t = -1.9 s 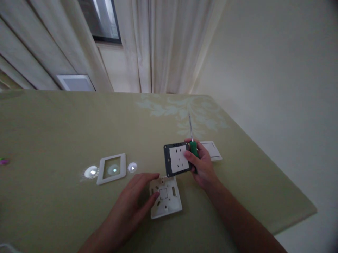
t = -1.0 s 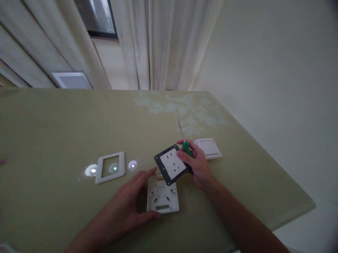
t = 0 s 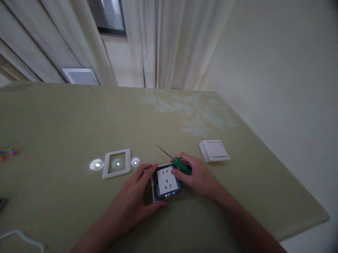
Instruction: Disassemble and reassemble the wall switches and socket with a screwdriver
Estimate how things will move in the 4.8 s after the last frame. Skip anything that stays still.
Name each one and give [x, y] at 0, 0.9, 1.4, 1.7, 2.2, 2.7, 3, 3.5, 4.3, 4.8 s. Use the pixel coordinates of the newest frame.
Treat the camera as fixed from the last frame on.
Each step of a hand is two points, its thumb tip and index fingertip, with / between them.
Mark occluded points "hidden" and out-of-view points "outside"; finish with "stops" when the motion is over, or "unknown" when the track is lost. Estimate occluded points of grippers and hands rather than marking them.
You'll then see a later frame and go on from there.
green-handled screwdriver: [176, 162] [178, 160] [177, 161] [177, 161] [176, 162] [177, 157] [177, 154] [177, 153] [180, 149] [173, 123]
small metal screw: hidden hidden hidden hidden hidden hidden hidden hidden [141, 159] [154, 170]
left hand: [159, 199]/[159, 165] [157, 195]/[158, 166] [159, 198]/[158, 166] [158, 194]/[159, 166] [159, 192]/[160, 165] [126, 161]/[124, 146] [116, 165]/[113, 151] [129, 159]/[131, 159] [138, 161]/[143, 158] [147, 172]/[153, 172]
right hand: [171, 171]/[171, 165] [173, 176]/[171, 165] [172, 173]/[171, 164] [171, 174]/[170, 165] [172, 177]/[171, 164] [172, 164]/[171, 158] [172, 159]/[171, 156] [172, 158]/[172, 154] [177, 156]/[175, 149] [176, 128]/[174, 109]

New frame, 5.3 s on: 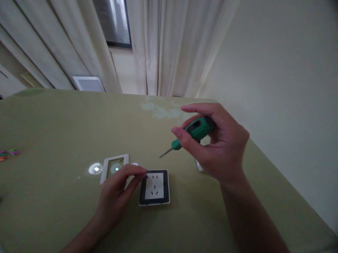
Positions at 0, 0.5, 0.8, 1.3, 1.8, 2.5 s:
green-handled screwdriver: [185, 138] [170, 142] [167, 143] [167, 146] [166, 149] [156, 159]
left hand: [141, 174]/[146, 173] [140, 177]/[145, 177] [142, 183]/[147, 181] [143, 186]/[149, 187] [147, 189]/[148, 184] [153, 203]/[155, 172]
right hand: [174, 130]/[182, 112] [158, 141]/[164, 120] [157, 143]/[162, 123] [155, 149]/[160, 125] [154, 152]/[157, 128] [140, 165]/[144, 153]

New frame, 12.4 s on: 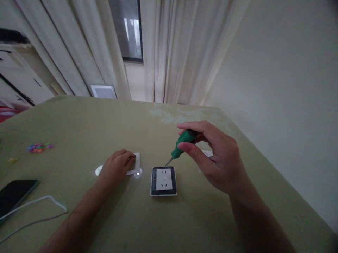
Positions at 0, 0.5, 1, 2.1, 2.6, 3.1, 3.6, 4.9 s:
green-handled screwdriver: [180, 148] [184, 148] [207, 149] [214, 150] [204, 150] [186, 147] [179, 144] [170, 151]
white socket module with dark rim: [164, 180] [164, 180] [164, 180] [164, 180] [164, 180] [164, 195] [157, 182] [156, 179]
white plastic socket back box: [164, 185] [164, 185] [164, 185] [164, 185] [164, 185] [165, 197] [158, 186] [157, 183]
left hand: [132, 159]/[134, 160] [123, 161]/[131, 160] [170, 172]/[174, 178] [170, 176]/[173, 181] [171, 178]/[170, 183] [172, 220]/[172, 197] [169, 196]/[166, 182] [166, 187]/[163, 175]
right hand: [179, 145]/[178, 129] [179, 147]/[179, 130] [202, 144]/[198, 128] [206, 146]/[201, 130] [196, 148]/[191, 133] [179, 149]/[174, 135] [174, 146]/[171, 133] [168, 152]/[163, 138]

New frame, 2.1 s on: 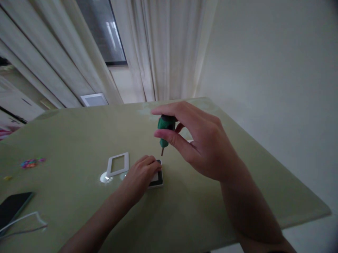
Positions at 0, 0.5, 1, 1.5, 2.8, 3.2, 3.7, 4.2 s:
green-handled screwdriver: [165, 134] [160, 136] [152, 137] [146, 136] [140, 144] stops
white socket module with dark rim: [156, 176] [156, 176] [155, 187] [148, 177] [148, 174] stops
white plastic socket back box: [157, 180] [157, 180] [157, 190] [150, 180] [150, 177] stops
left hand: [158, 169]/[161, 173] [159, 171]/[159, 175] [160, 207]/[160, 187] [157, 187]/[153, 175] [155, 180]/[151, 169] [155, 180]/[149, 168] [152, 174]/[150, 167] [150, 172]/[151, 168]
right hand: [157, 132]/[150, 117] [152, 136]/[145, 122] [145, 139]/[139, 128] [143, 138]/[138, 127] [140, 145]/[134, 132] [138, 145]/[134, 133] [138, 146]/[133, 134] [136, 148]/[131, 135]

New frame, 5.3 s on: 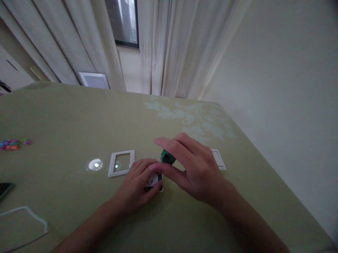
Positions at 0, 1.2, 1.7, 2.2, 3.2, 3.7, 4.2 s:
green-handled screwdriver: [167, 159] [161, 166] [161, 168] [173, 161] [232, 148] [169, 148] [166, 153]
white socket module with dark rim: [153, 179] [155, 182] [156, 185] [156, 184] [137, 170] hidden hidden
white plastic socket back box: [154, 181] [156, 184] [156, 188] [156, 186] [145, 170] [143, 161] [144, 166]
left hand: [160, 180]/[162, 172] [163, 183]/[163, 179] [161, 184]/[163, 179] [162, 184]/[164, 180] [134, 150]/[149, 147] [132, 152]/[146, 145] [133, 154]/[143, 148]
right hand: [160, 161]/[155, 144] [161, 169]/[141, 146] [150, 171]/[148, 153] [160, 162]/[165, 155] [274, 134]/[267, 132] [174, 154]/[172, 154] [168, 158]/[168, 154]

